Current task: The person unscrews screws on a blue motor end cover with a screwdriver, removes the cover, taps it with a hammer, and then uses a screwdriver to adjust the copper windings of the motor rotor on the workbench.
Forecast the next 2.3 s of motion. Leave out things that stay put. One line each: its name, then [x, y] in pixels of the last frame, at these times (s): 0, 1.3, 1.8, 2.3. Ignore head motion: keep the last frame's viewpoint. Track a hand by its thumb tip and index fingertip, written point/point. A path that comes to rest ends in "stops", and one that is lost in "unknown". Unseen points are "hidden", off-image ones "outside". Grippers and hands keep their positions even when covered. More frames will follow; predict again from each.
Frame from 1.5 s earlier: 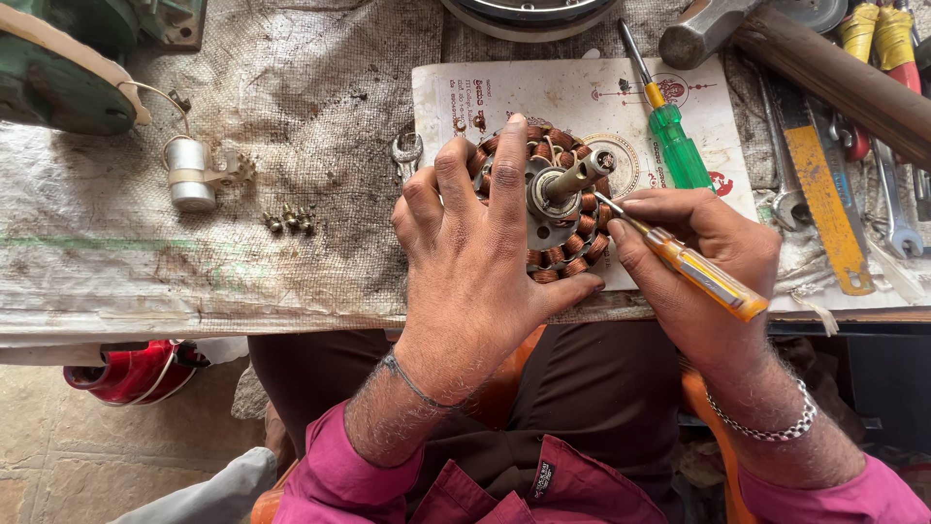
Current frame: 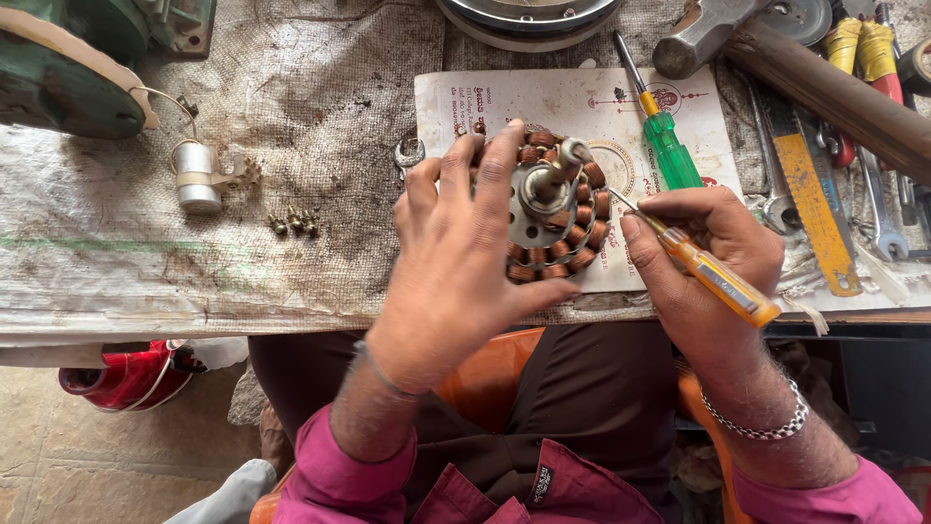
yellow-handled tester screwdriver: [697, 262] [684, 294] [677, 277] [711, 266]
left hand: [568, 296]/[510, 126] [548, 306]/[501, 113] [547, 303]/[501, 114] [537, 301]/[487, 112]
right hand: [629, 221]/[650, 207] [616, 260]/[625, 247] [599, 253]/[610, 233] [622, 245]/[637, 237]

